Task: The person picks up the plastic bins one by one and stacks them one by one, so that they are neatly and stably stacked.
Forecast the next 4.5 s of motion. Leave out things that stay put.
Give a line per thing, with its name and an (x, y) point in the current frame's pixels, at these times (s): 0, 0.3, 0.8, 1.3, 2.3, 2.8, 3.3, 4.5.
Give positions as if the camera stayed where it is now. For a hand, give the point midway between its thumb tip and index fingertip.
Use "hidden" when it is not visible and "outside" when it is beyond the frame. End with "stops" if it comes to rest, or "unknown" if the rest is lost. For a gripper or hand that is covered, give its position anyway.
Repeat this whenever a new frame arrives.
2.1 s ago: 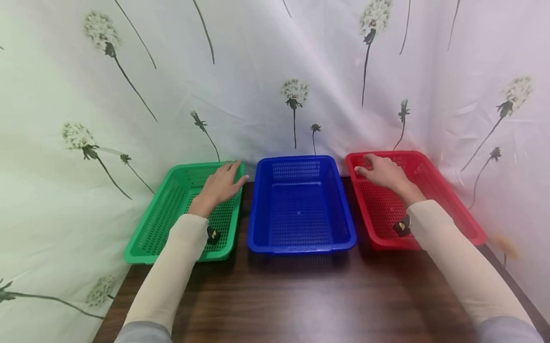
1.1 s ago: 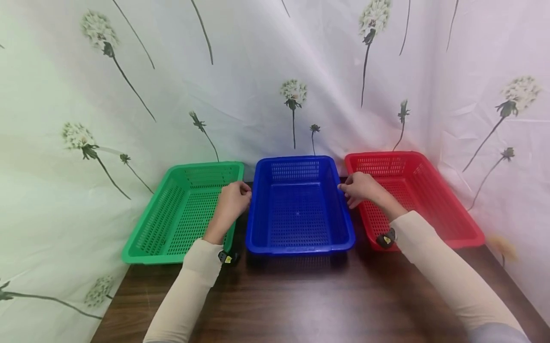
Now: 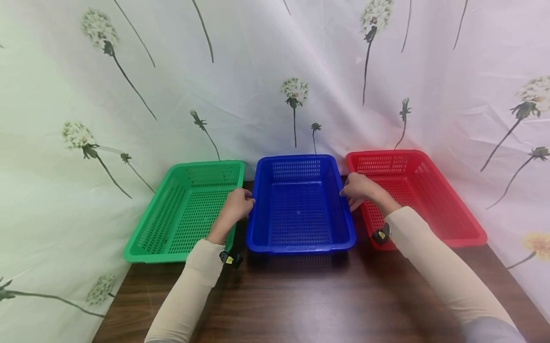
blue plastic basket: (300, 204) (299, 204) (298, 200) (294, 194) (264, 185) (240, 183) (216, 181) (183, 190)
left hand: (242, 197) (241, 197) (239, 193) (232, 185) (202, 179) (178, 177) (153, 177) (118, 185)
right hand: (331, 194) (331, 193) (330, 190) (328, 183) (304, 175) (283, 172) (259, 171) (221, 182)

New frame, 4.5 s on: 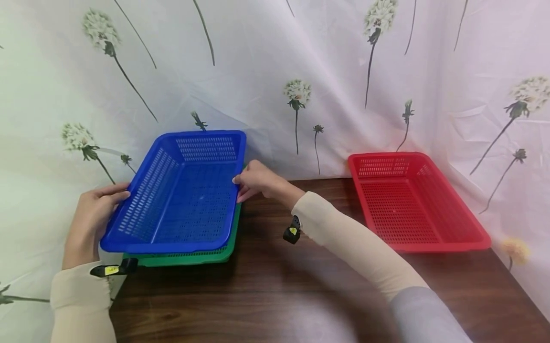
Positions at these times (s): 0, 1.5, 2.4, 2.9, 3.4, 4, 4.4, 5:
blue plastic basket: (184, 192) (195, 213) (208, 214) (223, 214) (237, 213) (252, 213) (261, 212) (282, 211)
green plastic basket: (185, 258) (185, 258) (206, 265) (221, 265) (236, 266) (251, 265) (262, 265) (282, 263)
left hand: (118, 187) (134, 211) (149, 213) (167, 213) (179, 212) (194, 211) (204, 210) (223, 208)
right hand: (223, 184) (226, 203) (240, 196) (255, 197) (268, 198) (283, 201) (294, 201) (314, 202)

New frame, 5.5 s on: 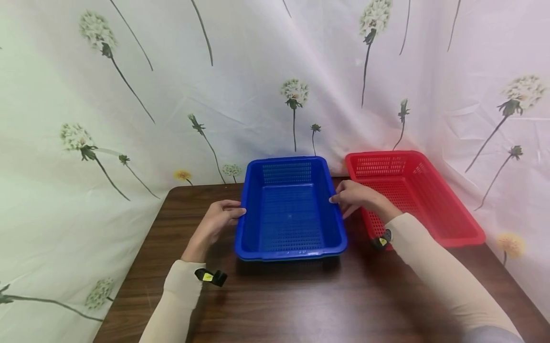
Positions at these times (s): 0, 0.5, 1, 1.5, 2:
left hand: (232, 206) (234, 203) (235, 202) (231, 192) (262, 173)
right hand: (321, 199) (323, 198) (323, 198) (327, 193) (350, 176)

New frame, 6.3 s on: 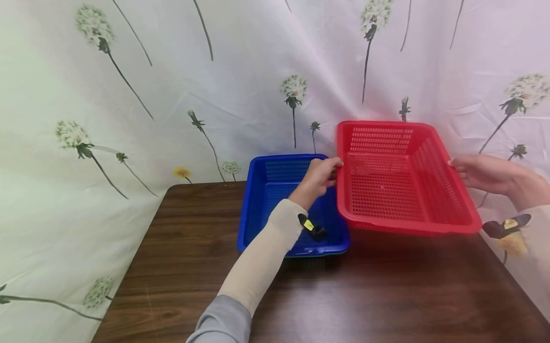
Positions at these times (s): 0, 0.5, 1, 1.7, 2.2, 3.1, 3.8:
red plastic basket: (398, 177) (387, 174) (370, 173) (336, 172) (318, 173) (296, 179) (291, 192)
left hand: (331, 164) (318, 158) (304, 157) (270, 160) (253, 162) (233, 170) (234, 185)

